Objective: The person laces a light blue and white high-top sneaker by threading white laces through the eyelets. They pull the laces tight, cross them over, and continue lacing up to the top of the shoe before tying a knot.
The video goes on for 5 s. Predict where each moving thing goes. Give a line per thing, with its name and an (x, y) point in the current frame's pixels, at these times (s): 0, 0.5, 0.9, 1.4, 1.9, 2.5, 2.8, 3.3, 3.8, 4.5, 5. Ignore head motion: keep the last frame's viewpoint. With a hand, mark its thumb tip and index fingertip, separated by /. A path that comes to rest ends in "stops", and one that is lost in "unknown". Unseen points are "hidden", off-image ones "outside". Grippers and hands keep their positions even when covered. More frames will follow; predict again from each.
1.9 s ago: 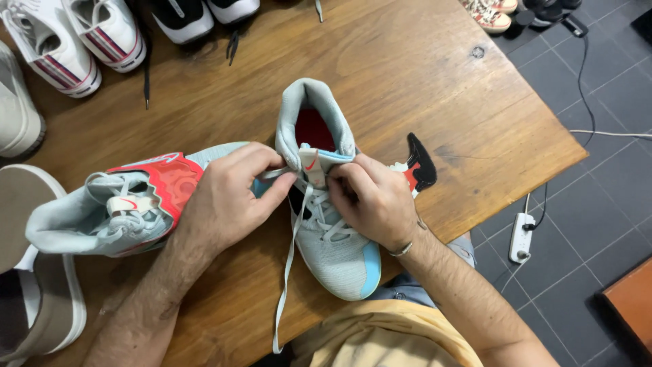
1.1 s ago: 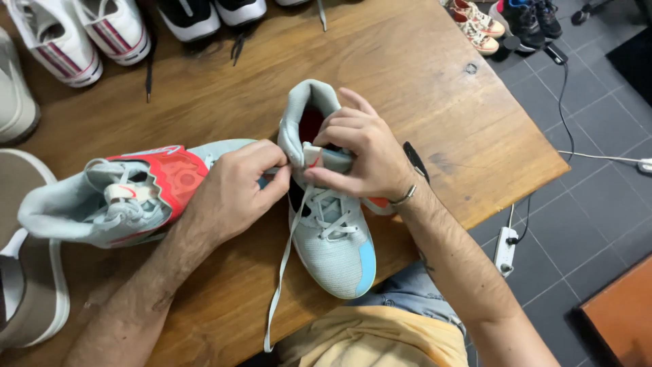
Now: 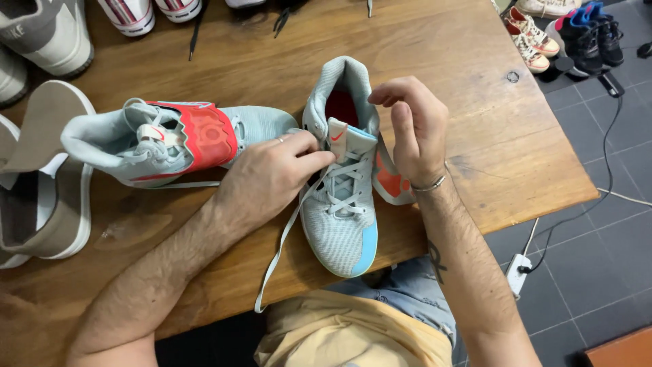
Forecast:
white shoelace: (309, 194) (326, 191) (328, 198) (356, 219) (365, 224) (362, 204) (358, 196) (361, 212) (294, 276) (302, 265) (294, 211)
left hand: (319, 161)/(331, 160) (330, 166)/(337, 164) (331, 174)/(341, 176) (351, 218)/(361, 211) (362, 224)/(362, 223) (326, 192)/(315, 201) (301, 179)/(294, 189) (286, 204)/(273, 210) (236, 305)/(259, 276) (340, 245)/(344, 238) (316, 160)/(316, 163)
right hand: (401, 99)/(370, 94) (399, 99)/(372, 99) (406, 136)/(387, 129) (356, 228)/(358, 227) (388, 234)/(388, 234) (465, 230)/(474, 234) (502, 236)/(510, 237) (538, 242)/(546, 242) (467, 246)/(473, 239) (343, 240)/(342, 236) (351, 191)/(344, 171)

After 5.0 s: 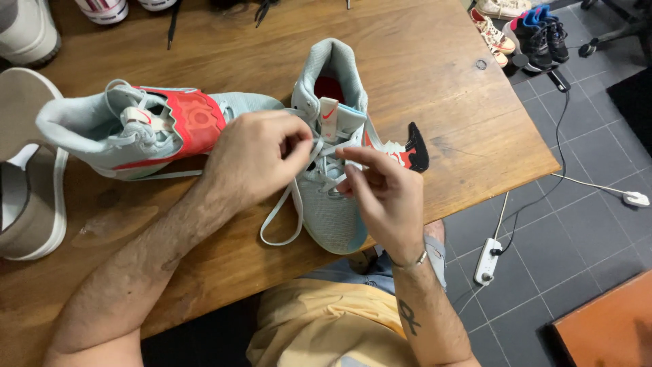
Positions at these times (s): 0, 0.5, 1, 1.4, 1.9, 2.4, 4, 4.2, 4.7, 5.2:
white shoelace: (291, 194) (291, 188) (289, 183) (291, 184) (293, 175) (292, 176) (426, 181) (406, 201) (410, 211) (384, 202)
left hand: (311, 143)/(311, 146) (300, 132)/(299, 136) (299, 130)/(298, 133) (312, 132)/(317, 132) (323, 131)/(331, 128) (323, 134)/(330, 130) (315, 147)/(320, 134) (319, 149)/(329, 138) (340, 142)/(343, 146) (365, 162)/(348, 161)
right hand: (348, 170)/(340, 151) (335, 143)/(341, 134) (334, 140)/(355, 131) (338, 140)/(360, 138) (347, 143)/(360, 138) (342, 140)/(358, 134) (640, 270)/(633, 248) (552, 238)/(562, 235) (532, 242)/(536, 236) (470, 243)/(466, 233)

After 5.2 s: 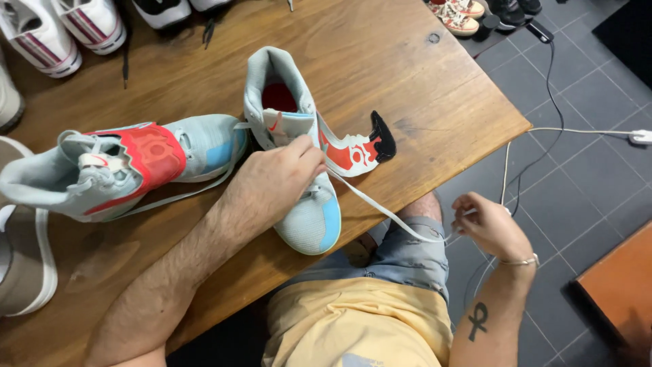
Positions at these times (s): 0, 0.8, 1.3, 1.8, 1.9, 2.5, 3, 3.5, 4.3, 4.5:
white shoelace: (362, 196) (326, 181) (322, 178) (368, 212) (370, 207) (391, 196) (369, 213) (315, 199) (299, 189) (299, 187)
left hand: (324, 163)/(309, 164) (357, 222)/(356, 219) (356, 222)/(353, 217) (357, 205)/(342, 205) (354, 197)/(339, 199) (310, 171)/(301, 179) (277, 198)/(272, 203) (297, 205)/(304, 189) (297, 187)/(297, 185) (294, 179)/(302, 174)
right hand: (460, 219)/(454, 209) (366, 227)/(360, 232) (362, 227)/(354, 223) (407, 221)/(393, 236) (422, 221)/(408, 238) (527, 227)/(511, 248) (514, 228)/(497, 241) (339, 216)/(347, 213) (320, 160)/(311, 154) (301, 123)/(289, 98)

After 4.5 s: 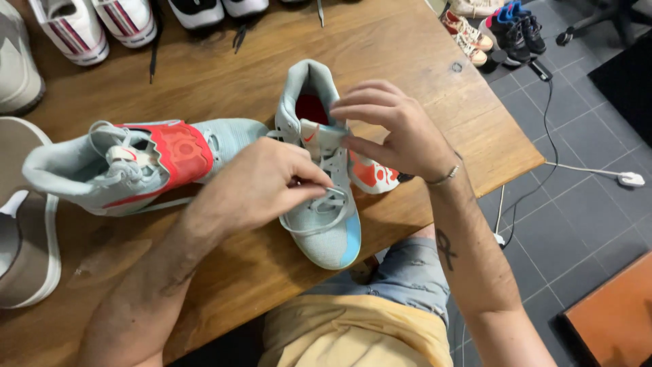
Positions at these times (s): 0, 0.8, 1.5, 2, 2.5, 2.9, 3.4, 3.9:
white shoelace: (328, 202) (336, 206) (336, 201) (325, 200) (324, 196) (322, 188) (372, 126) (438, 124)
left hand: (325, 193)/(332, 188) (317, 149)/(320, 156) (326, 132)/(327, 140) (320, 133)/(323, 135) (331, 128)/(333, 129) (336, 140)/(330, 141) (331, 125)/(314, 141) (331, 126)/(336, 131)
right hand: (338, 140)/(331, 115) (357, 129)/(344, 126) (354, 130)/(351, 110) (345, 132)/(352, 105) (344, 130)/(351, 121) (368, 129)/(367, 128) (471, 124)/(469, 122) (590, 121)/(592, 122)

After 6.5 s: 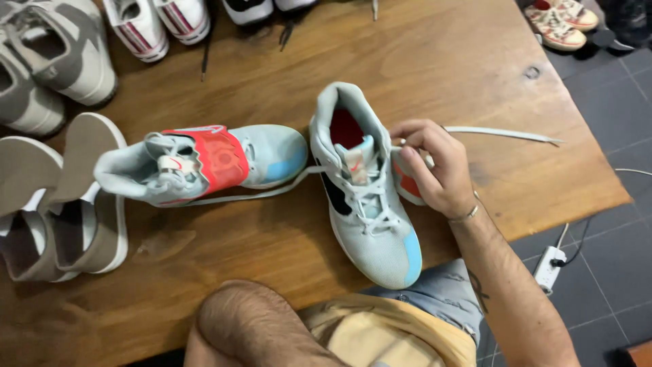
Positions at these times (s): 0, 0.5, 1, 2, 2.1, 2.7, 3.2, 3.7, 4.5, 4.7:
light blue high-top sneaker with open strap: (362, 189) (362, 189) (362, 189) (350, 202) (353, 201) (352, 198) (352, 187) stops
white shoelace: (392, 149) (384, 150) (387, 154) (423, 163) (444, 161) (480, 218) (432, 199) (397, 238) (410, 198) (413, 198)
right hand: (401, 145)/(402, 155) (387, 149)/(391, 157) (400, 149)/(404, 165) (544, 156)/(554, 183) (590, 149)/(599, 178) outside (545, 306)/(544, 304) outside (398, 172)/(398, 181) (427, 211)/(422, 229)

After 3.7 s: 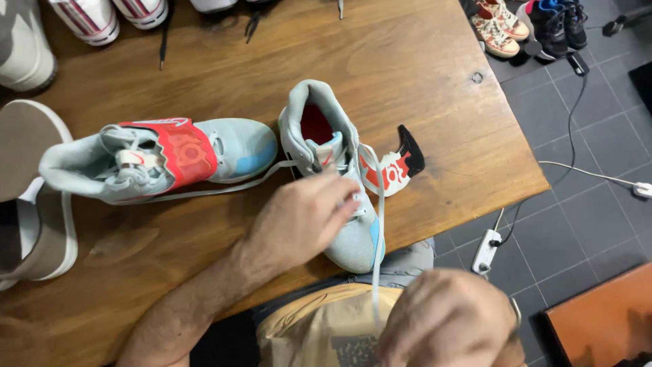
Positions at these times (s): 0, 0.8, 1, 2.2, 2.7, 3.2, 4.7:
white shoelace: (381, 219) (386, 187) (390, 186) (443, 203) (453, 230) (382, 236) (344, 208)
left hand: (357, 202)/(360, 194) (366, 233)/(366, 228) (374, 215)/(383, 205) (366, 174)/(356, 178) (363, 188)/(347, 190) (351, 209)/(340, 215) (311, 164)/(305, 153)
right hand: (429, 364)/(428, 356) (376, 163)/(375, 171) (402, 198)/(397, 214) (592, 249)/(576, 271) (634, 309)/(616, 321) (491, 254)/(471, 261) (337, 158)/(344, 136)

